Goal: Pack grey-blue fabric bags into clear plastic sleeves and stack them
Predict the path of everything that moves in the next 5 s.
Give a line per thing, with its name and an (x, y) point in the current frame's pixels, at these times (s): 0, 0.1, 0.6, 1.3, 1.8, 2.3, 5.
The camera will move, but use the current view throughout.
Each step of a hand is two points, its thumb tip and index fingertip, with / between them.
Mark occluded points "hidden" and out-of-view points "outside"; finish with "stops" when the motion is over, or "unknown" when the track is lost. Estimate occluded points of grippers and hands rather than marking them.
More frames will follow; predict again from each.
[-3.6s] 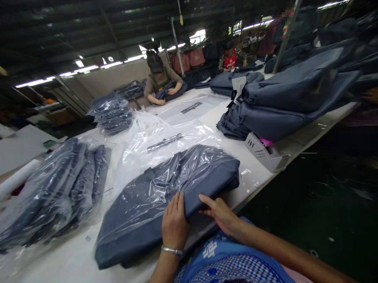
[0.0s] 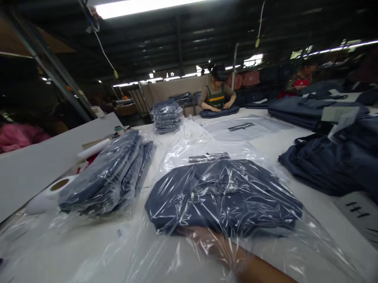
grey-blue fabric bag: (228, 206) (227, 205) (225, 202) (228, 209) (228, 211) (235, 218) (233, 226)
clear plastic sleeve: (231, 225) (230, 225) (225, 228) (227, 234) (233, 243) (238, 249) (232, 248)

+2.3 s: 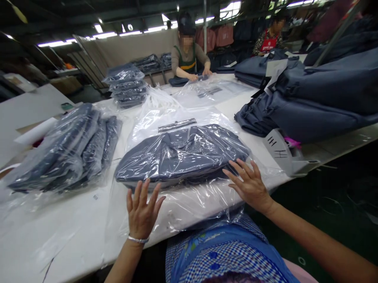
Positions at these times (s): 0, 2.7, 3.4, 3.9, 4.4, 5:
white foam strip: hidden hidden outside (293, 221) (290, 228) (270, 221)
right hand: (234, 180)/(224, 171) (189, 223)/(177, 215) unknown

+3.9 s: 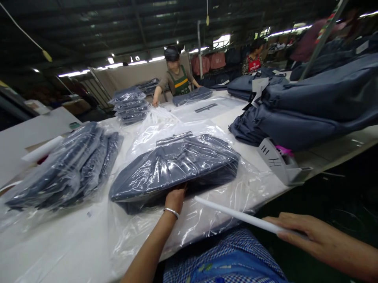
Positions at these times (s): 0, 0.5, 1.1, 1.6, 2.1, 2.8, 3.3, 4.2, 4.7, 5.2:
grey-blue fabric bag: (176, 169) (177, 170) (180, 170) (180, 171) (182, 167) (173, 171) (168, 173) (178, 167) stops
clear plastic sleeve: (182, 189) (183, 190) (184, 190) (183, 190) (187, 182) (181, 182) (179, 183) (180, 186) stops
white foam strip: (289, 234) (289, 245) (266, 236) (271, 234) (210, 203) hidden hidden hidden hidden hidden
left hand: (185, 189)/(186, 185) (184, 191)/(186, 189) (182, 198)/(179, 188) (180, 193)/(186, 188) (167, 167)/(168, 163) unknown
right hand: (277, 235)/(264, 222) (272, 241)/(255, 227) (221, 223)/(213, 223) (258, 235)/(244, 225) (185, 206)/(181, 200) unknown

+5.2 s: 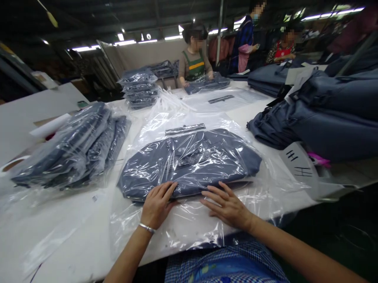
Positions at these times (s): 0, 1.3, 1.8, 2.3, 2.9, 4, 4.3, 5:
grey-blue fabric bag: (190, 164) (183, 164) stops
clear plastic sleeve: (195, 185) (188, 185) stops
left hand: (175, 200)/(177, 183) (173, 186)/(173, 179) (164, 198)/(164, 181) (176, 193)/(180, 177) (177, 189)/(190, 176) (192, 203)/(198, 187) (185, 193)/(192, 182) (190, 202)/(196, 197)
right hand: (212, 209)/(204, 200) (226, 167)/(226, 155) (234, 179)/(232, 162) (226, 210)/(217, 203) (219, 204)/(213, 198) (258, 226)/(248, 220) (215, 215)/(209, 205) (210, 232)/(202, 226)

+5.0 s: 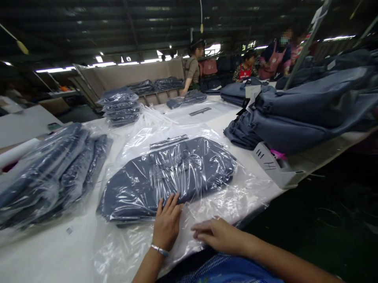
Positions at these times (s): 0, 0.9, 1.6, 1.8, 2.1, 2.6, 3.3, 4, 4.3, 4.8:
grey-blue fabric bag: (168, 177) (181, 171) (168, 176) (160, 181) (161, 181) (162, 182) (171, 177) (174, 174) (182, 173) (187, 171)
clear plastic sleeve: (174, 196) (186, 190) (172, 195) (165, 197) (168, 195) (168, 197) (176, 196) (176, 179) (182, 182) (185, 176)
left hand: (178, 212)/(184, 206) (175, 228)/(177, 216) (152, 219)/(153, 201) (152, 220)/(152, 201) unknown
right hand: (196, 235)/(189, 232) (190, 201)/(182, 181) (224, 188)/(223, 170) (239, 186)/(244, 166) (245, 174)/(246, 168) (229, 183)/(223, 171) (231, 226)/(222, 224) (200, 173)/(202, 174) stops

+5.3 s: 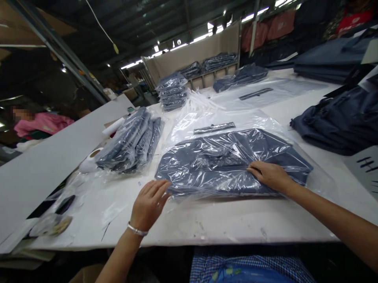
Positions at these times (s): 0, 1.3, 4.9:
grey-blue fabric bag: (232, 162) (228, 164) (220, 150)
clear plastic sleeve: (232, 167) (228, 166) (222, 151)
left hand: (169, 195)/(171, 186) (180, 176)/(177, 179) unknown
right hand: (250, 169)/(251, 171) (251, 166)/(255, 171) (300, 160)/(295, 164)

